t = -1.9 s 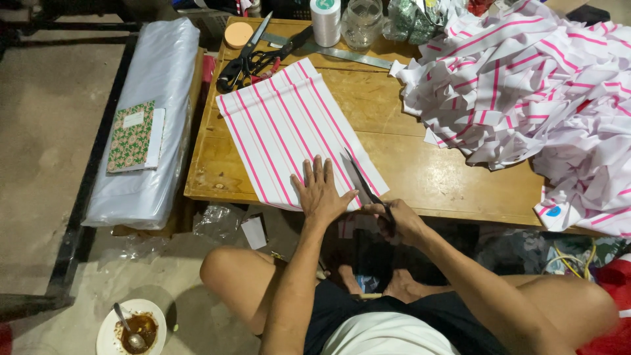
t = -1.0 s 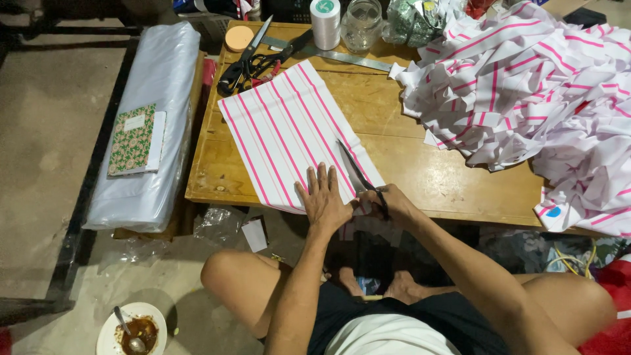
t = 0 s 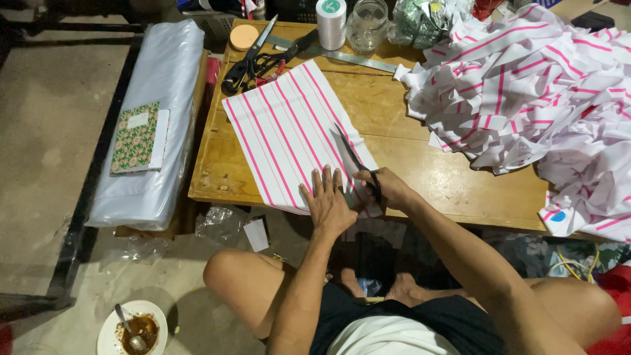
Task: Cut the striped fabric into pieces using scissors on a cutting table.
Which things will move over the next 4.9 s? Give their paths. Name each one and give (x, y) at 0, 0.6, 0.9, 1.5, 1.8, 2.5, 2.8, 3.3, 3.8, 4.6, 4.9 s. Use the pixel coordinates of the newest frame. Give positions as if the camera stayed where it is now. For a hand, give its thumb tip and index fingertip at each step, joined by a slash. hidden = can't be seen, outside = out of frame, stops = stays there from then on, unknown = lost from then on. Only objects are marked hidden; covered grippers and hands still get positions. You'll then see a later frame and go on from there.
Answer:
black tailor scissors: (361, 167) (355, 156) (354, 156) (348, 144) (344, 136) (346, 144) (359, 164) (365, 174) (362, 166) (356, 159) (350, 148)
pink-striped white fabric panel: (300, 137) (300, 137) (300, 137) (300, 137) (300, 137) (304, 141) (312, 156) (318, 164) stops
left hand: (353, 215)/(337, 170) (358, 210)/(338, 171) (360, 209)/(339, 175) (362, 206)/(339, 181) (360, 206)/(339, 179) (365, 212)/(343, 182) (354, 192)/(342, 177) (330, 170)/(306, 145) stops
right hand: (353, 175)/(363, 187) (346, 163)/(356, 175) (348, 165)/(356, 174) (341, 153)/(349, 161) (336, 143)/(345, 153) (342, 156)/(348, 162) (354, 176)/(364, 185) (358, 184)/(368, 195) (354, 177)/(364, 187) (351, 169)/(358, 178) (342, 156)/(351, 166)

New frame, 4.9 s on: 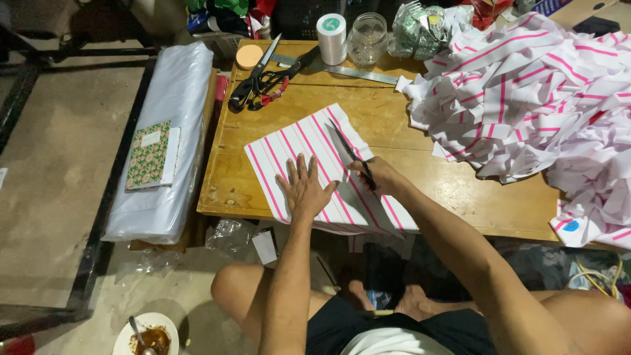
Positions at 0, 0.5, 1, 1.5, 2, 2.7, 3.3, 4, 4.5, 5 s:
black tailor scissors: (355, 158) (350, 150) (349, 146) (350, 146) (409, 150) (445, 169) (444, 165) (436, 164) stops
pink-striped white fabric panel: (324, 175) (324, 175) (324, 175) (324, 175) (318, 177) (318, 160) (317, 152) (313, 159) stops
narrow striped fabric strip: hidden hidden hidden hidden (379, 163) (379, 163) (379, 163) (396, 192) (419, 104) hidden
left hand: (336, 183)/(314, 158) (336, 184)/(314, 159) (336, 184)/(314, 159) (337, 184)/(314, 159) (333, 176)/(311, 153) (322, 132)/(300, 114) (350, 137)/(341, 119) (392, 208)/(393, 197) (418, 104)/(414, 95) (408, 148)/(412, 129)
right hand: (348, 166)/(357, 176) (342, 155)/(353, 166) (341, 154)/(351, 163) (342, 152)/(350, 160) (415, 185)/(417, 177) (449, 202)/(459, 196) (449, 196)/(456, 188) (439, 197)/(446, 191) (436, 198)/(441, 193) (439, 198)/(447, 195)

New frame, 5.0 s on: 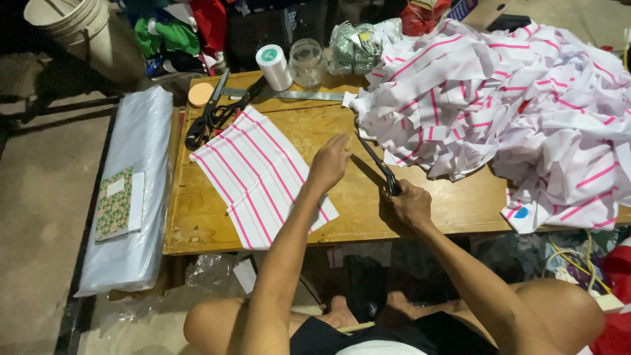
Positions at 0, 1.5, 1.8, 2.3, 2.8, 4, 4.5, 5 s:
black tailor scissors: (383, 167) (396, 246) (386, 244) (380, 233) (378, 232) (370, 227) (367, 225) (362, 224)
pink-striped white fabric panel: (258, 177) (272, 176) stops
left hand: (350, 153)/(350, 135) (310, 196)/(287, 178) (327, 207)/(300, 185) (329, 211)/(304, 188) (331, 212)/(304, 188) (334, 215)/(305, 188) stops
right hand: (391, 196)/(398, 192) (398, 264)/(425, 275) (388, 263)/(413, 270) (382, 249)/(394, 258) (377, 249)/(394, 256) (371, 243)/(384, 250) (366, 242)/(380, 249) (362, 240)/(376, 247)

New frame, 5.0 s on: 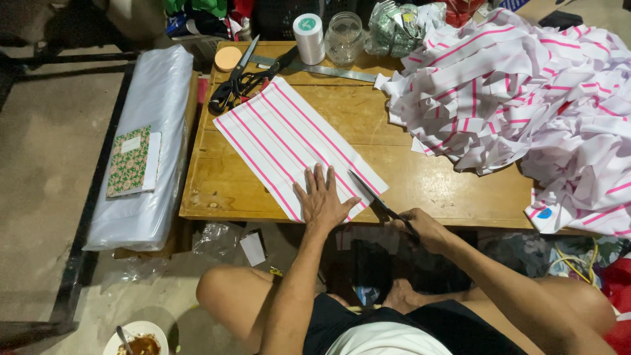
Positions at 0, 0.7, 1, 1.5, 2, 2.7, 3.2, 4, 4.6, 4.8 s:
black tailor scissors: (385, 209) (377, 199) (374, 196) (366, 184) (361, 179) (350, 169) (345, 164) (335, 152) (328, 144) (330, 145)
left hand: (359, 199)/(330, 169) (359, 200)/(331, 170) (360, 200)/(330, 170) (362, 205)/(332, 171) (352, 210)/(334, 171) (354, 210)/(335, 171) (357, 209)/(335, 175) (360, 206)/(337, 188) (356, 208)/(337, 185) (356, 208)/(338, 182)
right hand: (384, 225)/(397, 234) (374, 210)/(383, 219) (369, 204)/(379, 213) (360, 197)/(372, 204) (356, 188)/(369, 198) (345, 179)/(357, 188) (342, 171)/(353, 179) (331, 161)/(341, 169) (323, 151)/(334, 159) (328, 156)/(336, 161)

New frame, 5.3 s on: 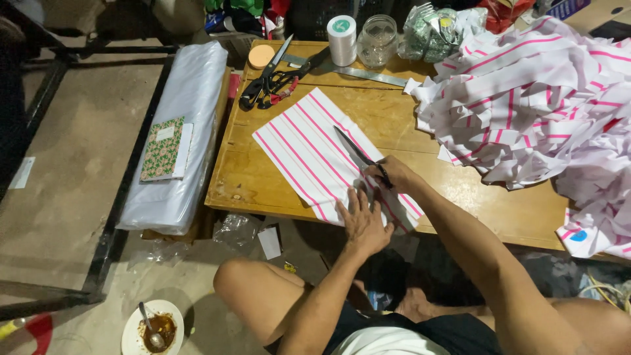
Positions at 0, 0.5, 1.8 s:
black tailor scissors: (367, 161) (395, 186) (381, 175)
pink-striped white fabric panel: (333, 162) (355, 181) (353, 182)
left hand: (392, 227)/(376, 204) (367, 193)/(354, 174) (357, 185)/(337, 160)
right hand: (368, 171)/(374, 176) (397, 201)/(411, 210) (378, 186)/(389, 194)

